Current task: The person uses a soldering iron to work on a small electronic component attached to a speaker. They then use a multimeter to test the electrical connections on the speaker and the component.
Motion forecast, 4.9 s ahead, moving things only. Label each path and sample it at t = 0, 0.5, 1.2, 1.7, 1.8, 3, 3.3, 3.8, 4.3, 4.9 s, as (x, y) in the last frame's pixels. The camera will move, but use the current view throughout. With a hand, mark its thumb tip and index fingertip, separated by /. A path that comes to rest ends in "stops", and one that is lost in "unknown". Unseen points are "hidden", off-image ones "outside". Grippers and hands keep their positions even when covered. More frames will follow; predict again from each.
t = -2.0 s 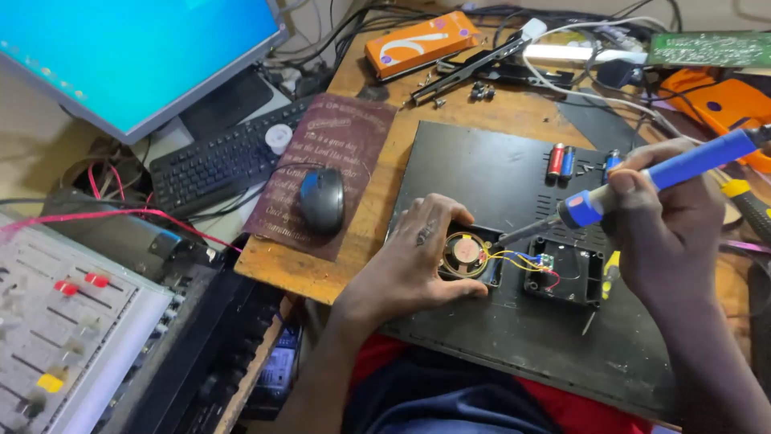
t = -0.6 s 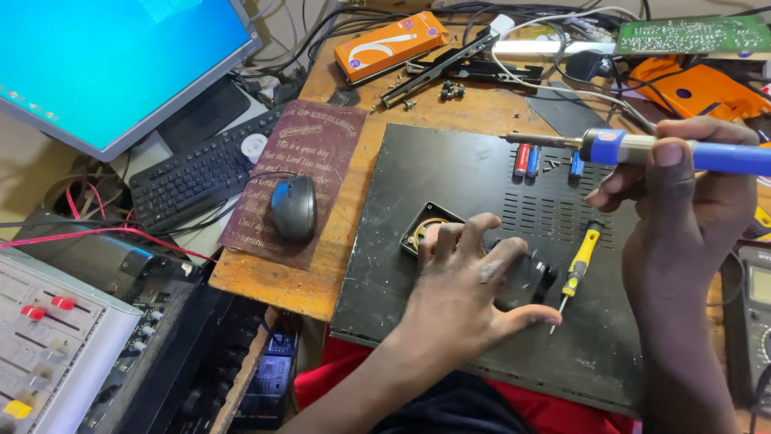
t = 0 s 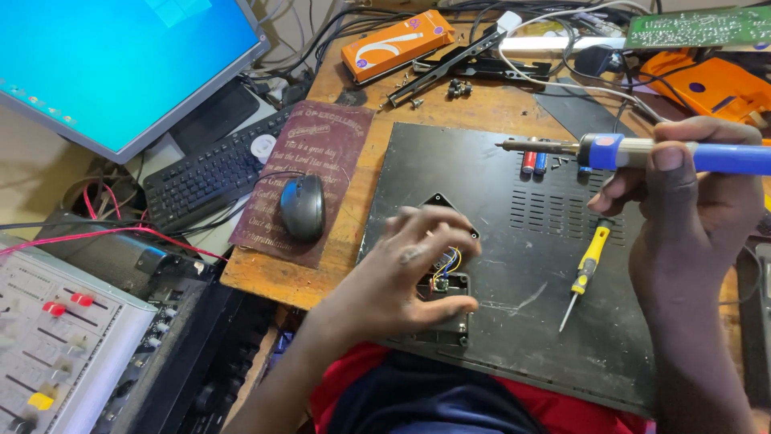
blue soldering iron: (651, 154) (651, 160) (608, 207) (599, 219) (596, 223) (591, 232) (583, 232) stops
small speaker in black square housing: (446, 227) (452, 220) (458, 207) (462, 214) stops
left hand: (475, 310)/(472, 260) (468, 249)/(465, 210) (450, 233)/(447, 237) (442, 236)/(440, 244) stops
right hand: (669, 144)/(666, 139) (651, 149)/(654, 144) (575, 202)/(589, 198) (564, 217)/(581, 209) (560, 220)/(579, 212) (555, 228)/(569, 222) stops

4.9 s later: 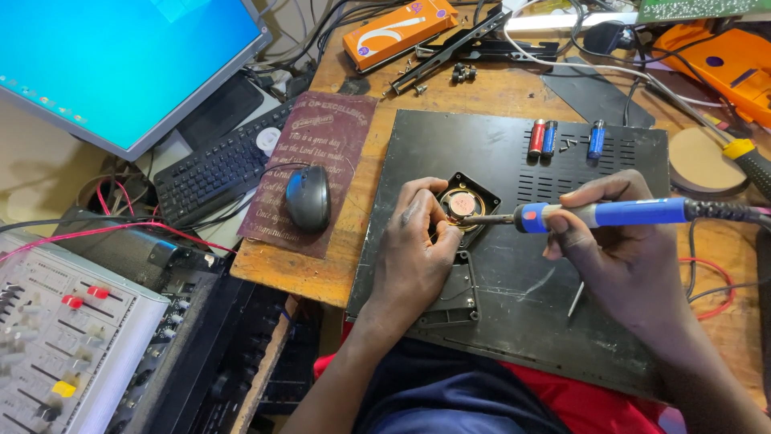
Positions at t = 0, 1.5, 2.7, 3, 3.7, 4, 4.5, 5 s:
blue soldering iron: (588, 216) (590, 212) (595, 218) (595, 228) (568, 256) (550, 279) (565, 283) (582, 279)
small speaker in black square housing: (463, 206) (465, 206) (464, 206) (469, 205) (457, 213) (450, 212) (447, 214) (462, 218)
left hand: (442, 226)/(438, 233) (443, 227)/(439, 230) (455, 235)/(444, 224) (466, 214)/(444, 226) (433, 231)/(426, 233) (433, 230)/(424, 230) (442, 241)/(421, 234) (443, 239)/(436, 240)
right hand: (556, 214)/(570, 208) (559, 212)/(572, 202) (557, 221)/(587, 204) (549, 225)/(588, 213) (523, 252)/(555, 241) (514, 272)/(541, 264) (532, 280)/(559, 270) (549, 272)/(579, 265)

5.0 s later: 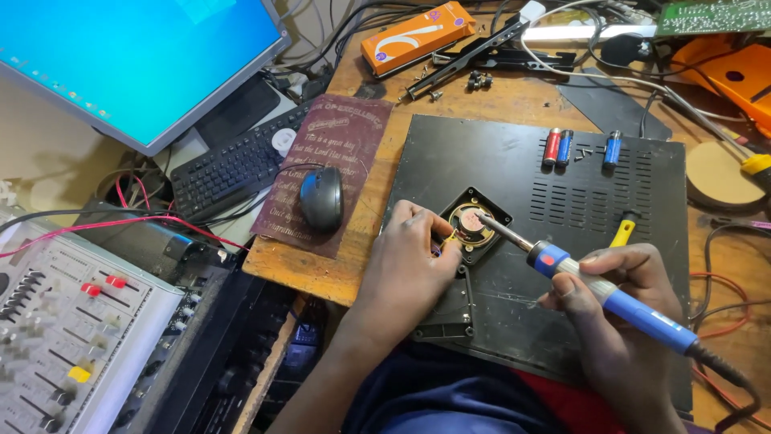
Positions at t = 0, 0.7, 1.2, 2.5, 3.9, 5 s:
blue soldering iron: (593, 287) (583, 306) (582, 305) (586, 313) (590, 313) (657, 330)
right hand: (560, 279)/(590, 273) (551, 301)/(577, 297) (553, 300)/(581, 297) (553, 301)/(581, 303) (558, 298)/(586, 304) (632, 317)/(665, 315)

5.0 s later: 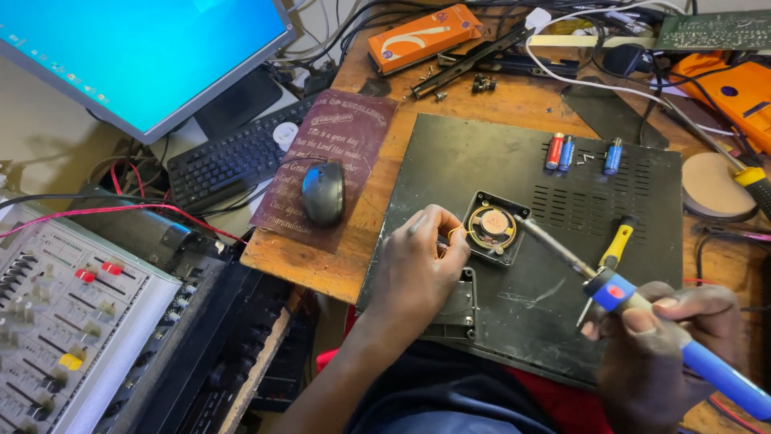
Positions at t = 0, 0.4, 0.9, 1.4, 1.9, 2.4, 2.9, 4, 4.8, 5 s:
blue soldering iron: (657, 328) (676, 319) (669, 319) (673, 319) (687, 310) (728, 310) outside outside outside outside
small speaker in black square housing: (493, 227) (493, 227) (493, 227) (493, 227) (496, 228) (492, 182) stops
left hand: (458, 235)/(453, 241) (461, 236)/(457, 244) (465, 236)/(461, 243) (458, 211)/(452, 196) (482, 267)/(513, 189) (498, 211)/(496, 144) (532, 200)/(541, 139) (659, 283)/(686, 246) (617, 272)/(642, 238) (617, 272)/(649, 238)
right hand: (633, 315)/(664, 313) (660, 305)/(683, 306) (648, 302)/(673, 306) (653, 303)/(675, 305) (662, 295)/(684, 295) (696, 299)/(719, 301) outside outside outside outside

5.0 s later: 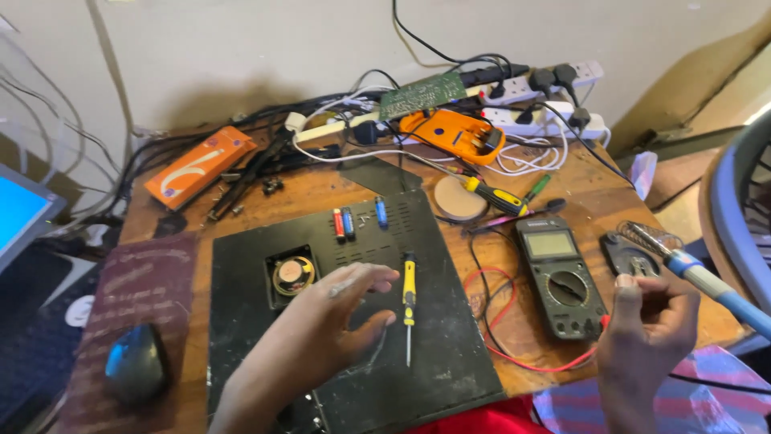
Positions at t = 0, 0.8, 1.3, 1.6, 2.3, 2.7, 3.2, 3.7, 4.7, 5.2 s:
left hand: (389, 319)/(398, 281) (371, 314)/(378, 282) (385, 310)/(389, 279) (385, 310)/(392, 277) (377, 316)/(381, 280) (361, 328)/(367, 290) (327, 309)/(327, 264) (291, 313)/(270, 243) (302, 316)/(280, 250) (303, 318)/(281, 251)
right hand: (633, 281)/(641, 287) (496, 97)/(496, 82) (492, 90)/(490, 74) (497, 89)/(493, 71) (468, 133)/(471, 115) (419, 225)/(416, 212) (376, 247)/(383, 216) (377, 257)/(392, 220) (389, 283)/(402, 248) (389, 284)/(402, 250)

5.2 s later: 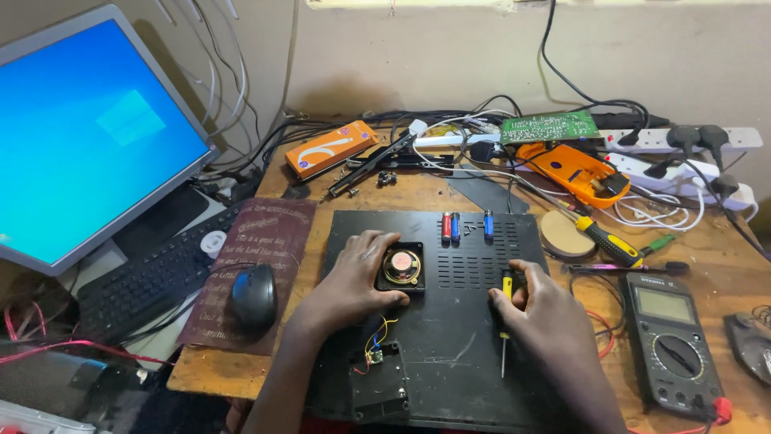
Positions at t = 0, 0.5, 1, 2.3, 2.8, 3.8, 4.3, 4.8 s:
black case half with small circuit board and wires: (378, 382) (378, 382) (377, 381) (452, 334) stops
small yellow screwdriver: (506, 311) (505, 310) (479, 288) (506, 321) (505, 310) (514, 313) (507, 311) (508, 310)
left hand: (408, 301)/(401, 237) (408, 303)/(396, 234) (371, 387)/(391, 313) (434, 377)/(415, 276) (434, 367)/(413, 273) (416, 365)/(421, 278) (442, 335)/(432, 302) (428, 321)/(430, 305)
right hand: (494, 294)/(510, 268) (489, 294)/(509, 266) (476, 294)/(461, 275) (479, 331)/(464, 306) (480, 313)/(480, 330) (484, 328)/(489, 326) (482, 323)/(505, 325) (483, 319)/(502, 320)

